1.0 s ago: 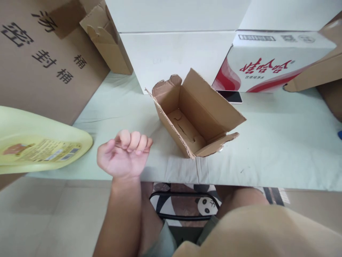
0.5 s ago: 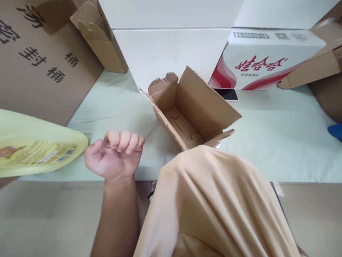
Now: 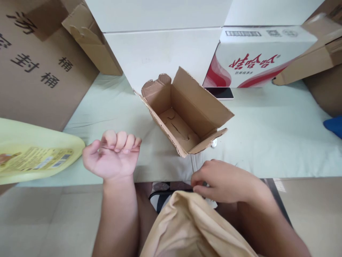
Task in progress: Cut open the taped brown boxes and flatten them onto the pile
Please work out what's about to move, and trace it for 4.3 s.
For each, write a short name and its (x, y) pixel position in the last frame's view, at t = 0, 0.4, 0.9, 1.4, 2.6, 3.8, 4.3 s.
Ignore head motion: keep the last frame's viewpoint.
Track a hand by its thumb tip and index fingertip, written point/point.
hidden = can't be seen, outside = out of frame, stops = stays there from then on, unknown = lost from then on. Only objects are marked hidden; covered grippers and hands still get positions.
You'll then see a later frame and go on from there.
small taped brown cardboard box: (183, 114) (183, 114) (175, 136) (179, 130) (179, 142) stops
left hand: (96, 139)/(107, 151) (110, 135)/(115, 149) (126, 131)/(128, 121) (135, 133)/(142, 129) (150, 129)/(150, 118) (150, 133)/(149, 121) (155, 133)/(161, 129)
right hand: (198, 185)/(203, 193) (222, 150)/(210, 141) (227, 152)/(228, 161) (206, 136)/(215, 120) (216, 138)/(207, 140) (208, 139)/(207, 142) (208, 139)/(207, 142)

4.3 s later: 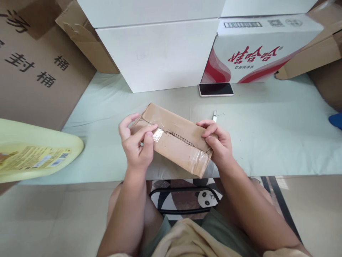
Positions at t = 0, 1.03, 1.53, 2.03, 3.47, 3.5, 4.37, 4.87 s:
small taped brown cardboard box: (173, 140) (163, 142) (155, 107) (170, 120) (176, 119) (176, 119) (183, 127) (199, 142)
left hand: (149, 132)/(156, 127) (124, 130)/(139, 126) (117, 121)/(139, 123) (138, 122)/(143, 116) (150, 129)/(155, 124) (149, 128)/(155, 124) (161, 136)/(162, 135) (173, 144)/(170, 132)
right hand: (204, 136)/(203, 140) (200, 123)/(190, 132) (207, 136)/(195, 126) (192, 138)/(185, 122) unknown

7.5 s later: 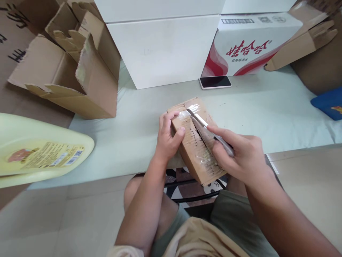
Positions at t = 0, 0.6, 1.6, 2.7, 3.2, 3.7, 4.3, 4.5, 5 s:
white utility knife: (209, 130) (205, 133) (209, 136) (212, 142) (259, 178) (259, 201) (260, 211) (268, 215) (283, 169)
right hand: (217, 142)/(206, 131) (212, 142)/(199, 130) (215, 147)/(201, 133) (220, 152)/(206, 138) (274, 184)/(259, 178) (260, 201)/(249, 207) (257, 209)/(241, 200) (253, 208)/(238, 191) (270, 172)/(266, 162)

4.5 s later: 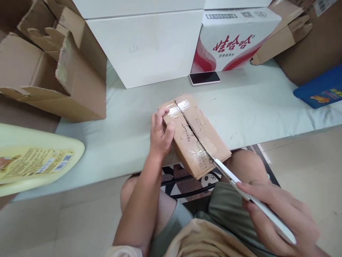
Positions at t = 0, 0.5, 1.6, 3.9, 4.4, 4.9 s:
small taped brown cardboard box: (193, 136) (192, 136) (189, 116) (176, 99) stops
white utility knife: (250, 198) (265, 155) hidden (219, 127) stops
left hand: (171, 122)/(169, 111) (170, 122)/(168, 110) (145, 110)/(153, 116) (166, 114)/(168, 122) (165, 114)/(168, 122) (165, 115)/(163, 127)
right hand: (240, 194)/(227, 180) (257, 160)/(253, 151) (222, 124)/(228, 105) unknown

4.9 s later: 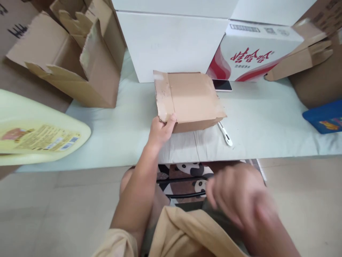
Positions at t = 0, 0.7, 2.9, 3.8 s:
small taped brown cardboard box: (188, 101) (196, 107) (200, 161) (193, 116)
left hand: (174, 115)/(170, 126) (175, 118)/(173, 125) (185, 129)/(177, 129) (151, 100)/(160, 106)

